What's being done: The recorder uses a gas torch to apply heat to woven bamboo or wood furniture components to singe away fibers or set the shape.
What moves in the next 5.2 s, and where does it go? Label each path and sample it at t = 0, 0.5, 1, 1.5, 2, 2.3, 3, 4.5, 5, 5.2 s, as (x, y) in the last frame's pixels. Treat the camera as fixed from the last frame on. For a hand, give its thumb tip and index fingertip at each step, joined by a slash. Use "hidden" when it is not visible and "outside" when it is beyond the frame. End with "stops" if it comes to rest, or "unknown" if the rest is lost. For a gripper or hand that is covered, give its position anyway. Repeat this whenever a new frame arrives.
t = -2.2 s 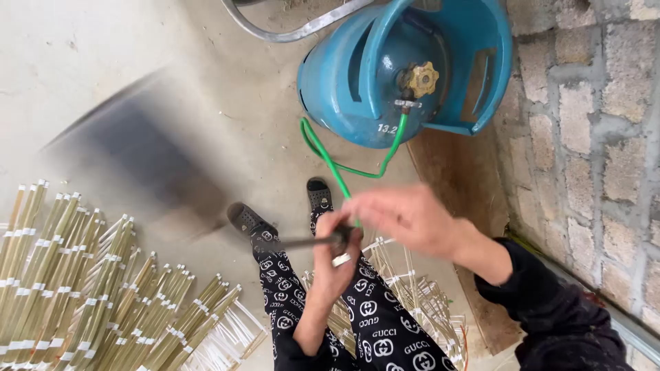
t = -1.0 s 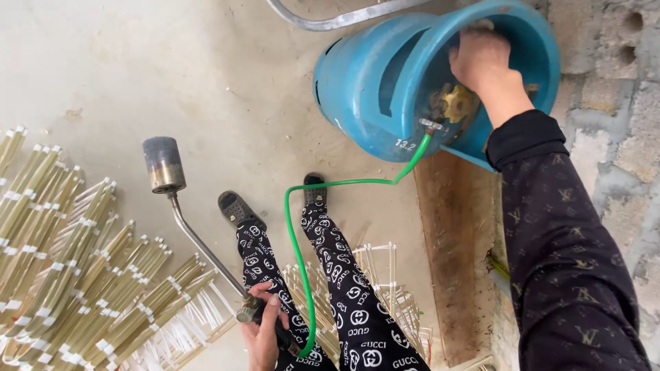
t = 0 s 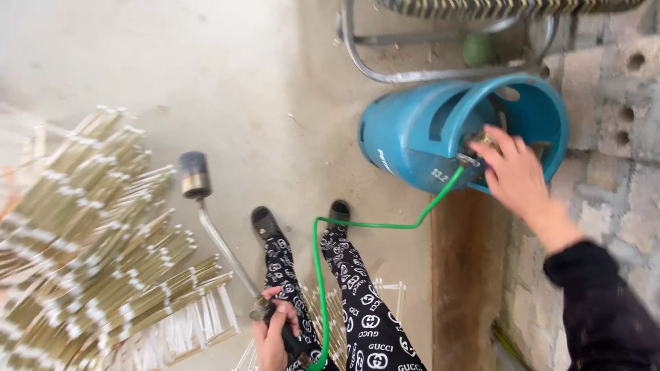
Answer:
gas torch with green hose: (242, 276) (88, 335) outside outside outside outside outside outside outside outside
purple lighter: hidden (408, 227) outside outside outside outside outside outside outside outside
left hand: (283, 305)/(278, 288) (187, 369)/(152, 330) outside outside outside outside outside outside outside outside
right hand: (487, 171)/(469, 152) (386, 236)/(382, 223) outside outside outside outside outside outside outside outside

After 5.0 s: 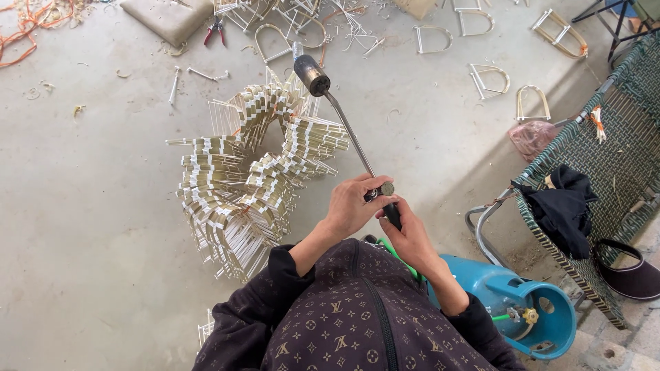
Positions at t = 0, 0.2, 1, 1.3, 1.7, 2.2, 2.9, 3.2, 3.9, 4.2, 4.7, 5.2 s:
gas torch with green hose: (364, 162) (365, 161) (421, 186) (413, 189) (421, 193) (424, 191) (400, 196) (398, 219) (512, 246) (533, 248) (512, 243) (483, 229)
purple lighter: (371, 195) (372, 194) (307, 140) (318, 108) (341, 90) (350, 120) (392, 211) (414, 257) outside outside hidden hidden
brass gas cylinder valve knob: (530, 315) (530, 315) (530, 315) (530, 315) (530, 315) (530, 315) (530, 315) (530, 315) (530, 315) outside outside outside
left hand: (394, 198)/(390, 182) (394, 198)/(391, 181) (299, 121)/(318, 133) (306, 100)/(315, 112) (329, 75)/(339, 82) (339, 102)/(350, 115) (402, 227)/(417, 234) (421, 262)/(420, 247) (530, 302)/(522, 290) (550, 299)/(539, 280) (545, 304)/(540, 286) (503, 287)/(503, 270)
right hand: (382, 219)/(384, 198) (383, 219)/(385, 198) (428, 239)/(426, 228) (415, 241)/(412, 231) (419, 244)/(417, 234) (422, 241)/(420, 231) (413, 240)/(418, 222) (434, 255)/(441, 249) outside outside (559, 323)/(552, 315) (491, 264)/(486, 251)

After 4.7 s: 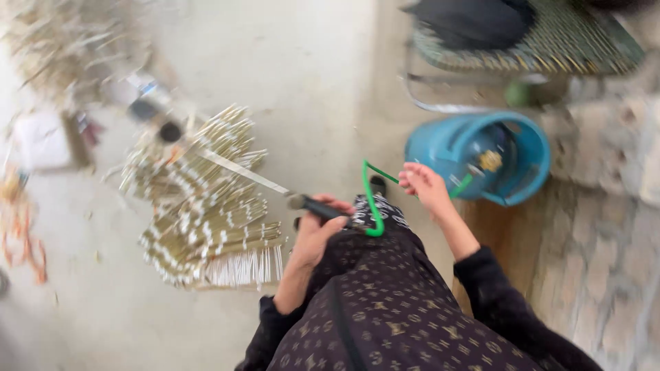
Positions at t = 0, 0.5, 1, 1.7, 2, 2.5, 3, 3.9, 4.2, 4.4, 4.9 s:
gas torch with green hose: (273, 187) (229, 208) (142, 190) outside outside outside (39, 298) outside outside outside outside
left hand: (341, 222)/(334, 199) (291, 243)/(284, 223) (188, 292)/(181, 278) (207, 243)/(208, 246) (195, 237)/(196, 256) (165, 286)/(156, 303) (229, 242)/(234, 249) (217, 225)/(215, 226) (218, 231)/(217, 231) (217, 233)/(216, 233) (217, 244)/(217, 243)
right hand: (410, 175)/(406, 167) (252, 246)/(246, 230) (166, 209)/(177, 194) outside outside outside (20, 302)/(13, 289) outside outside outside outside

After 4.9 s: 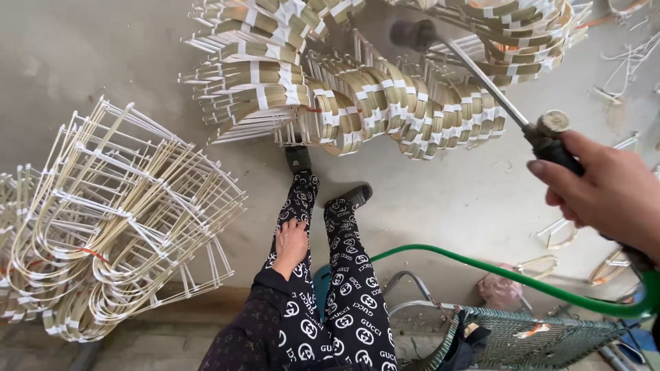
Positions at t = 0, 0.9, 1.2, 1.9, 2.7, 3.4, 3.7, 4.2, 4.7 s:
gas torch with green hose: (516, 115) (496, 97) (497, 169) (500, 223) (432, 243) (464, 235) (456, 225) (433, 234) (433, 203)
tied ring of U-shaped bamboo frames: (366, 67) (366, 67) (366, 67) (366, 67) (366, 67) (366, 67) (366, 67) (366, 67) outside
left hand: (306, 234)/(305, 223) (307, 235)/(306, 224) (307, 232)/(305, 222) (301, 232)/(298, 221) (290, 233)/(286, 219) (285, 237)/(281, 222) (283, 238)/(279, 223) (368, 170)/(382, 141) (371, 82)/(435, 53)
right hand: (536, 169)/(546, 171) (528, 123)/(532, 123) (538, 213)/(536, 201) (502, 272)/(511, 272) (427, 278)/(433, 279) (459, 260)/(455, 251) (446, 247)/(441, 241) (431, 254)/(422, 247) (429, 219)/(420, 220)

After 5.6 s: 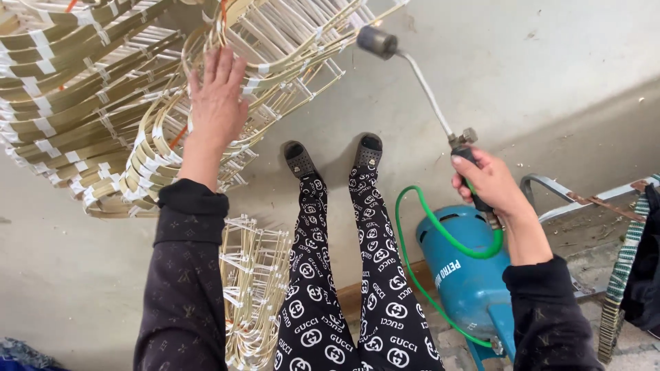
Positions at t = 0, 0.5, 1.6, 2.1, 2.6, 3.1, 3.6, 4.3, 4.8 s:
gas torch with green hose: (448, 129) (403, 55) outside (467, 123) outside outside outside outside outside
tied ring of U-shaped bamboo frames: (160, 93) (167, 100) (171, 110) (181, 104) (158, 61) (158, 61) (158, 61) (158, 61) (155, 42)
left hand: (248, 102)/(242, 56) (266, 140)/(258, 93) (282, 176)/(262, 147) (245, 127)/(233, 84) (270, 169)/(259, 134) (185, 72)/(129, 46) (189, 131)/(150, 128) (173, 52)/(126, 22) outside
right hand: (453, 162)/(448, 161) (421, 87)/(420, 71) (429, 29)/(430, 34) (496, 150)/(495, 149) (440, 17)/outside outside outside outside outside

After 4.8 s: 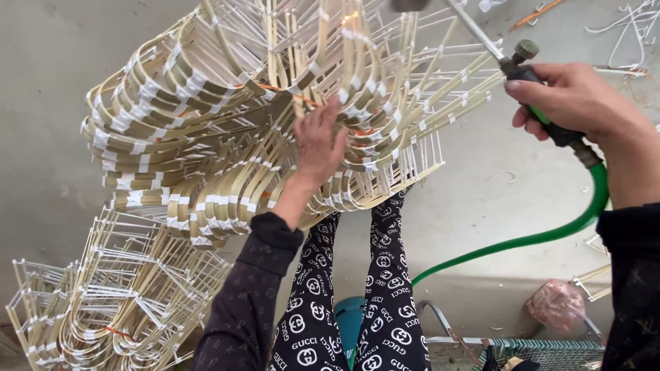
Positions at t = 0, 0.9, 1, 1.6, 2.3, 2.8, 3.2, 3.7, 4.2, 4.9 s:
gas torch with green hose: (495, 54) (541, 83) (540, 94) (526, 134) (530, 140) (451, 39) outside outside (378, 10) (460, 30)
tied ring of U-shaped bamboo frames: (273, 118) (276, 99) (281, 97) (268, 91) (256, 106) (236, 119) (257, 114) (273, 129) stops
left hand: (343, 133)/(331, 95) (368, 162)/(343, 98) (352, 152)/(330, 86) (292, 111)/(252, 42) (296, 149)/(240, 112) (279, 90)/(220, 56) (348, 125)/(302, 88) (336, 250)/(316, 229) (316, 289)/(303, 270) (304, 286)/(290, 268)
right hand: (513, 88)/(512, 98) (566, 115)/(559, 123) (564, 131)/(562, 140) (553, 163)/(549, 170) (547, 177)/(537, 175) (481, 66)/(468, 66) (435, 27)/(438, 36) (359, 26)/(363, 36) (395, 33)/(405, 39) (491, 80)/(501, 84)

